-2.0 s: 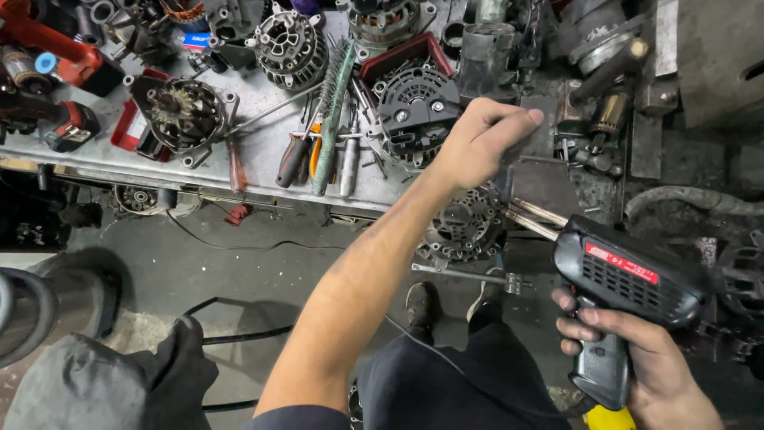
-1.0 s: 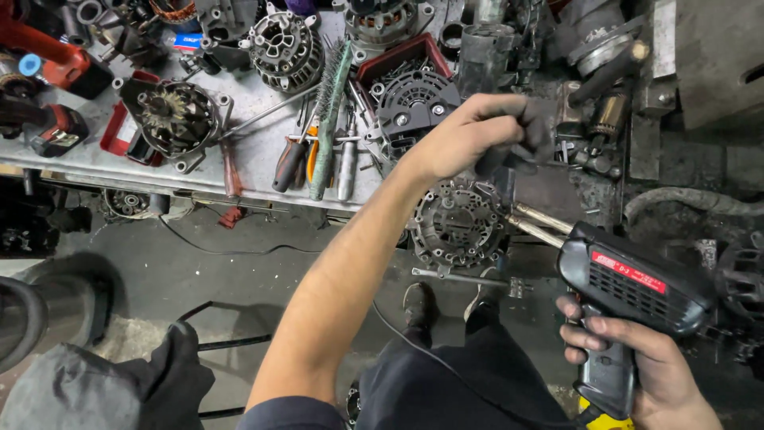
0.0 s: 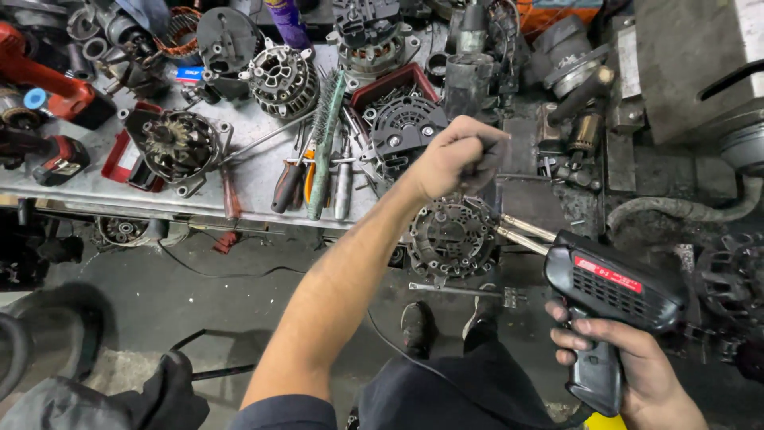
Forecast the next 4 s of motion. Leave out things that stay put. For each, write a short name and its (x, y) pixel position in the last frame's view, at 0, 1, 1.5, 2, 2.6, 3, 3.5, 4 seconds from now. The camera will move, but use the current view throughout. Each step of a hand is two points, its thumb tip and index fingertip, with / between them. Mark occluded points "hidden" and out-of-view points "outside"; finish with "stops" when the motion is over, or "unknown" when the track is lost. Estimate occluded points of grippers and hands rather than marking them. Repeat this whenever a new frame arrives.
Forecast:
black soldering gun with red label: (604, 295) (573, 265) (582, 275) (585, 285) (584, 293) stops
left hand: (480, 148)/(494, 153) (494, 133)/(511, 121) (497, 119)/(502, 123) (494, 159)/(520, 150) (436, 134)/(445, 133) (449, 147)/(455, 149) (467, 161)/(476, 170) (508, 197)/(533, 185)
right hand: (583, 327)/(557, 285) (556, 285)/(548, 242) (556, 305)/(542, 275) (559, 315)/(542, 284) (562, 324)/(548, 297) (566, 328)/(552, 306) (568, 325)/(551, 296) (573, 321)/(555, 287)

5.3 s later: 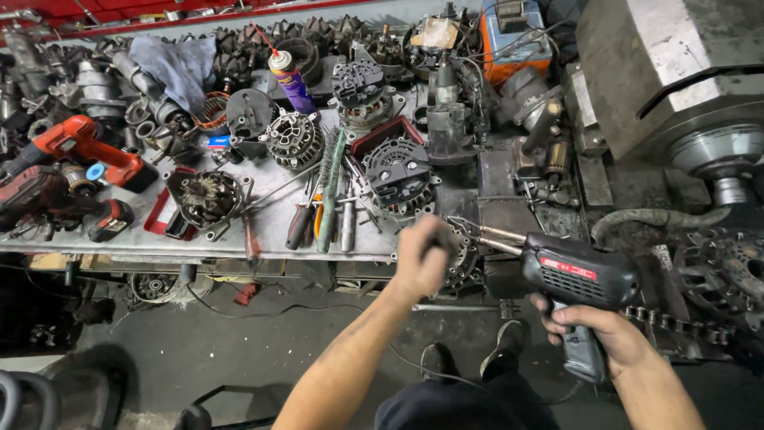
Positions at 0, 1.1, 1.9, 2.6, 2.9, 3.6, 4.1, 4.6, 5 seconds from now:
black soldering gun with red label: (571, 285) (584, 301) (584, 297) (590, 297) (591, 297) (597, 299) (603, 307) (599, 301) (608, 303)
left hand: (441, 251)/(445, 242) (427, 186)/(427, 191) (444, 173)/(440, 184) (459, 168)/(457, 178) (472, 169)/(468, 175) (492, 160)/(485, 156) (481, 170)/(476, 162) (458, 147)/(456, 160) (468, 155)/(466, 164)
right hand: (560, 314)/(538, 291) (573, 332)/(550, 304) (574, 330)/(551, 301) (578, 330)/(557, 299) (580, 332)/(556, 303) (584, 332)/(561, 301) (590, 334)/(567, 310) (587, 334)/(563, 309) (593, 336)/(568, 316)

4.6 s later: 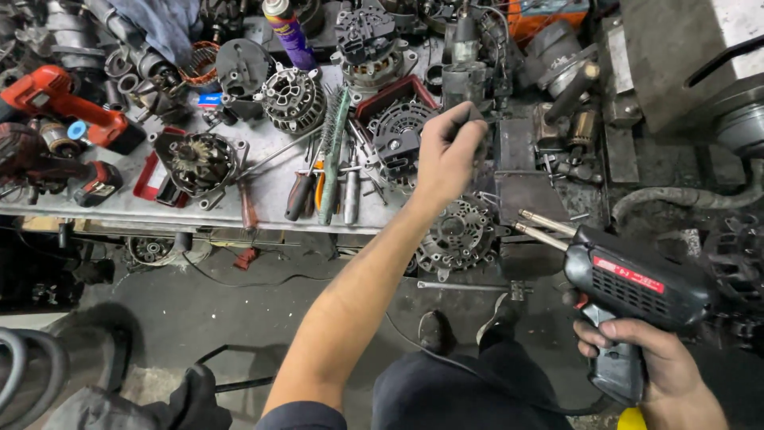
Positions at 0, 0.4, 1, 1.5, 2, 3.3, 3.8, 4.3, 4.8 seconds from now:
black soldering gun with red label: (624, 296) (633, 298) (633, 300) (645, 308) (654, 309) (680, 313) (682, 310) (671, 308) (663, 309)
left hand: (483, 122)/(479, 137) (493, 131)/(490, 141) (523, 134)/(514, 135) (525, 130)/(524, 123) (533, 146)/(536, 134) (536, 95)/(530, 90) (540, 121)/(545, 105) (517, 120)/(524, 111) (507, 137)/(502, 145)
right hand: (608, 330)/(583, 301) (614, 332)/(587, 308) (614, 335)/(592, 308) (625, 341)/(600, 308) (632, 345)/(602, 296) (656, 345)/(625, 304) (659, 344)/(628, 304) (649, 343)/(615, 303) (642, 345)/(611, 311)

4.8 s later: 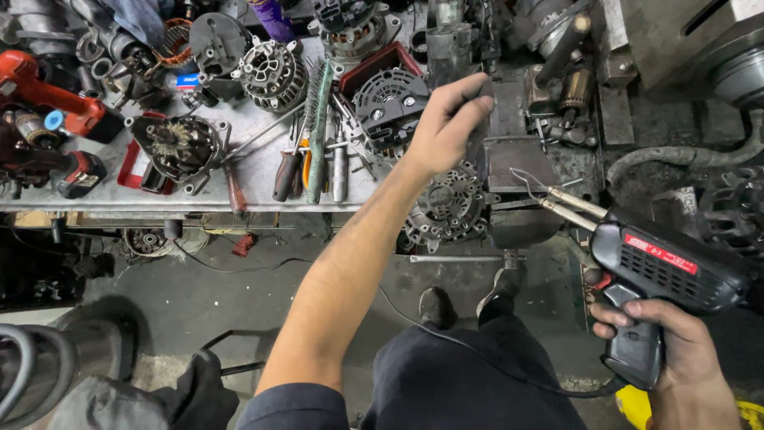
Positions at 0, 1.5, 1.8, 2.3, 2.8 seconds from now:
left hand: (489, 104)/(486, 113) (482, 121)/(471, 129) (495, 81)/(488, 86) (521, 110)/(527, 104) (500, 162)/(493, 159)
right hand: (632, 312)/(602, 279) (621, 311)/(585, 281) (624, 313)/(589, 277) (639, 316)/(603, 286) (631, 314)/(595, 273)

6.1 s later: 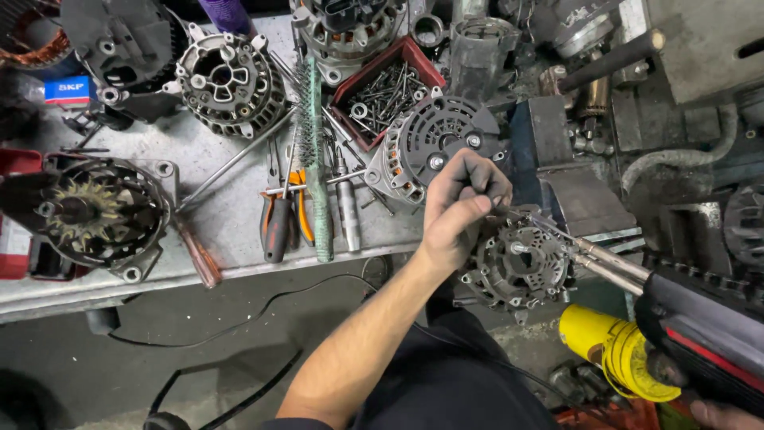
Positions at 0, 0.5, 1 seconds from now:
left hand: (484, 208)/(476, 188) (469, 182)/(468, 178) (536, 166)/(512, 150)

